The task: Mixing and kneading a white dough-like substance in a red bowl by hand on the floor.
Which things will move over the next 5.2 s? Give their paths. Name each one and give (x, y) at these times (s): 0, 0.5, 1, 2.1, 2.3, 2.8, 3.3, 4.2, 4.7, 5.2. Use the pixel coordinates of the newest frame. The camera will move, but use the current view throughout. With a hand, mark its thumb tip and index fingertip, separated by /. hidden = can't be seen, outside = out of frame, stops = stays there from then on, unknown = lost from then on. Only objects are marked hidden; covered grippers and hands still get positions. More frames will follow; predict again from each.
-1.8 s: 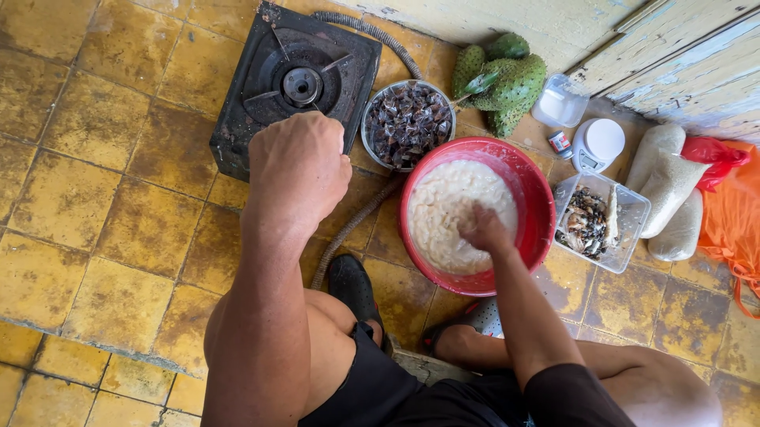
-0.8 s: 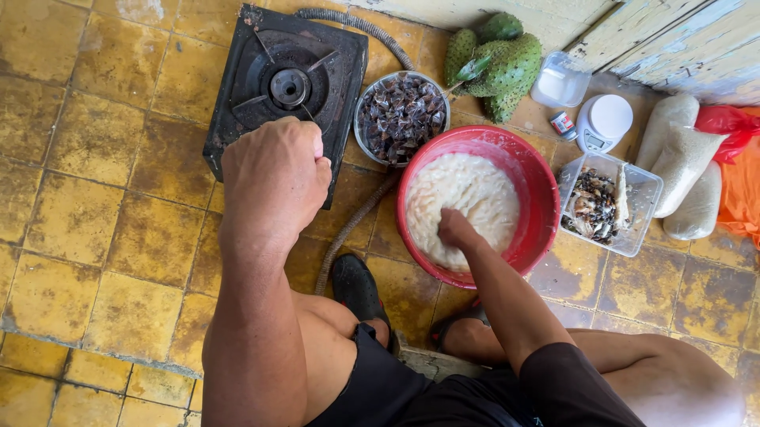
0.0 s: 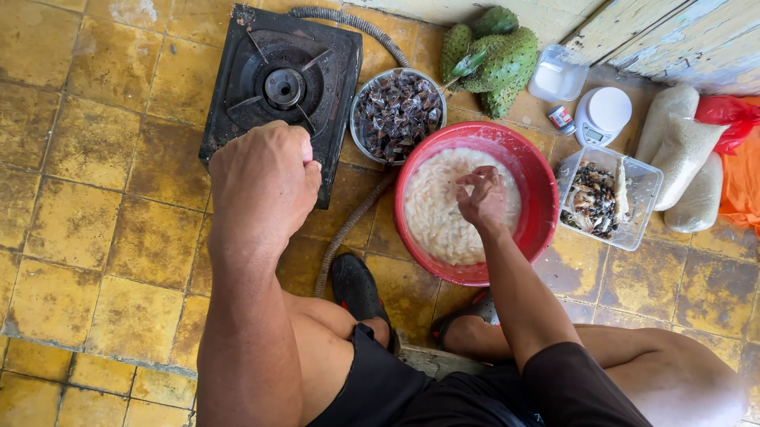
left hand: (309, 162)/(302, 175) (310, 165)/(303, 177) (405, 169)/(407, 183) (428, 182)/(426, 185) (339, 197)/(333, 196) (211, 334)/(207, 338) (191, 336)/(166, 331) (137, 131)/(96, 117) (214, 82)/(183, 70) (255, 50)/(231, 40)
right hand: (459, 189)/(458, 185) (451, 187)/(453, 186) (458, 194)/(450, 187) (489, 202)/(475, 187) (478, 204)/(473, 201) (445, 223)/(462, 201) (456, 213)/(476, 190) (445, 239)/(456, 211) (458, 197)/(475, 171) (452, 213)/(461, 203)

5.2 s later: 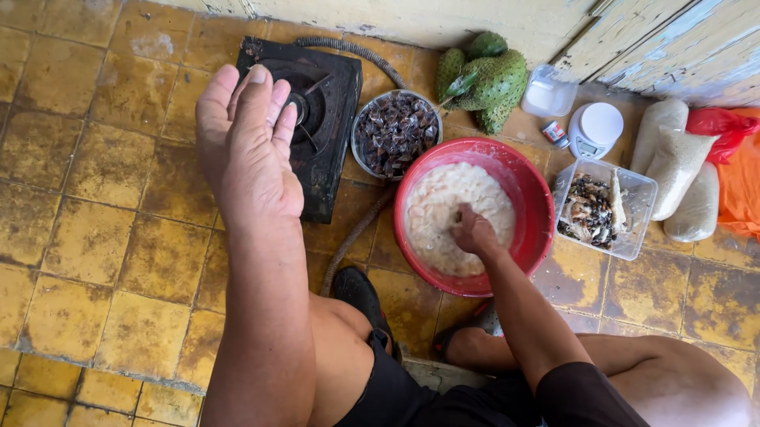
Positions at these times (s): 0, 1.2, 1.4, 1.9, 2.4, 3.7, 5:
white dough-like pulp: (458, 218) (459, 218) (459, 217) (464, 221) (464, 221) (459, 218) (482, 225)
left hand: (254, 77)/(235, 70) (328, 106)/(306, 81) (335, 100)/(314, 77) (433, 170)/(432, 138) (463, 196)/(488, 164) (329, 165)/(341, 139) (474, 191)/(490, 160)
right hand: (451, 227)/(459, 218) (442, 239)/(443, 234) (438, 234)/(440, 236) (458, 220)/(457, 220) (492, 217)/(474, 210) (486, 212)/(486, 204) (465, 207)/(471, 195)

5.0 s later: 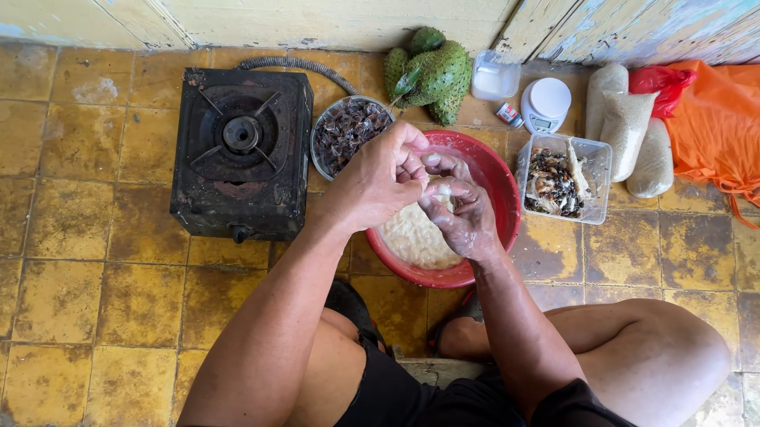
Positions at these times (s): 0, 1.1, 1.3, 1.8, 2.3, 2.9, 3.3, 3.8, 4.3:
left hand: (417, 184)/(428, 151) (421, 183)/(434, 149) (414, 182)/(427, 146) (417, 192)/(426, 152) (426, 183)/(442, 154) (406, 174)/(429, 149) (263, 198)/(260, 164) (141, 237)/(136, 205) (151, 221)/(125, 196)
right hand: (414, 201)/(418, 188) (417, 195)/(427, 182) (425, 193)/(429, 186) (434, 195)/(432, 185) (431, 194)/(430, 184) (430, 193)/(432, 186) (447, 213)/(459, 202) (421, 231)/(423, 235) (428, 215)/(429, 206)

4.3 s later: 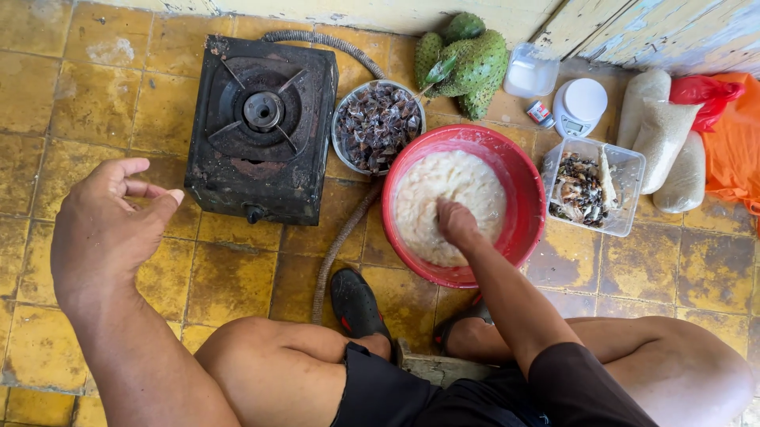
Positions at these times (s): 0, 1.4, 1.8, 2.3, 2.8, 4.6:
left hand: (175, 193)/(148, 164) (217, 179)/(196, 151) (224, 176)/(203, 146) (229, 174)/(207, 147) (232, 176)/(210, 146) (255, 170)/(232, 140)
right hand: (446, 207)/(448, 198) (432, 214)/(422, 206) (433, 189)/(431, 171) (424, 217)/(416, 202) (450, 192)/(437, 179) (443, 221)/(451, 234)

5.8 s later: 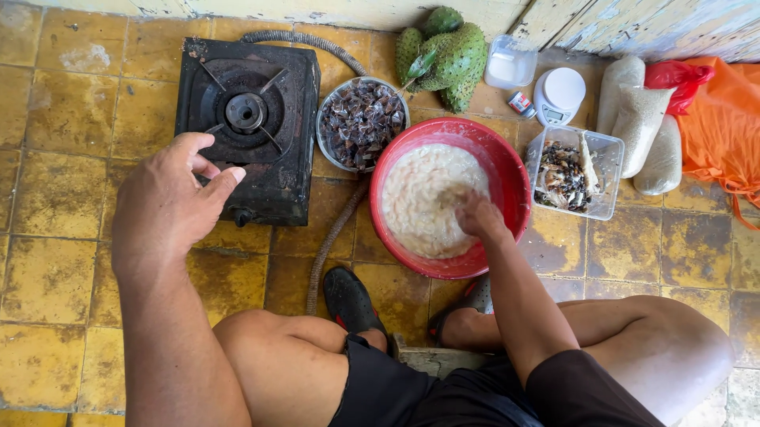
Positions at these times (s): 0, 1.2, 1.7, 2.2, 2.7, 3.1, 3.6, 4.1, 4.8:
left hand: (238, 173)/(214, 144) (320, 160)/(303, 121) (327, 163)/(304, 123) (287, 164)/(263, 132) (264, 186)/(236, 153) (271, 192)/(241, 158) (282, 182)/(253, 146) (269, 188)/(244, 153) (259, 193)/(237, 158)
right hand: (454, 209)/(463, 196) (421, 233)/(433, 208) (429, 173)/(456, 155) (409, 206)/(414, 206) (396, 203)/(408, 172) (410, 217)/(413, 216) (425, 209)/(424, 174) (419, 202)/(431, 183) (416, 224)/(425, 217)

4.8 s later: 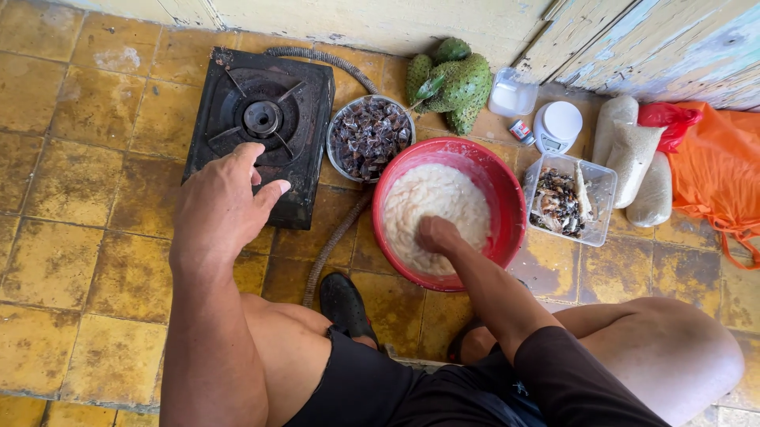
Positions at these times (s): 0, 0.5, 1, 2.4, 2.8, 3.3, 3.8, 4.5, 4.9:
right hand: (417, 238)/(426, 232) (444, 240)/(459, 215) (427, 213)/(431, 221) (418, 249)/(426, 242) (438, 236)/(449, 225) (414, 217)/(407, 225) (400, 243)/(391, 216) (428, 220)/(421, 193) (431, 223)/(427, 208)

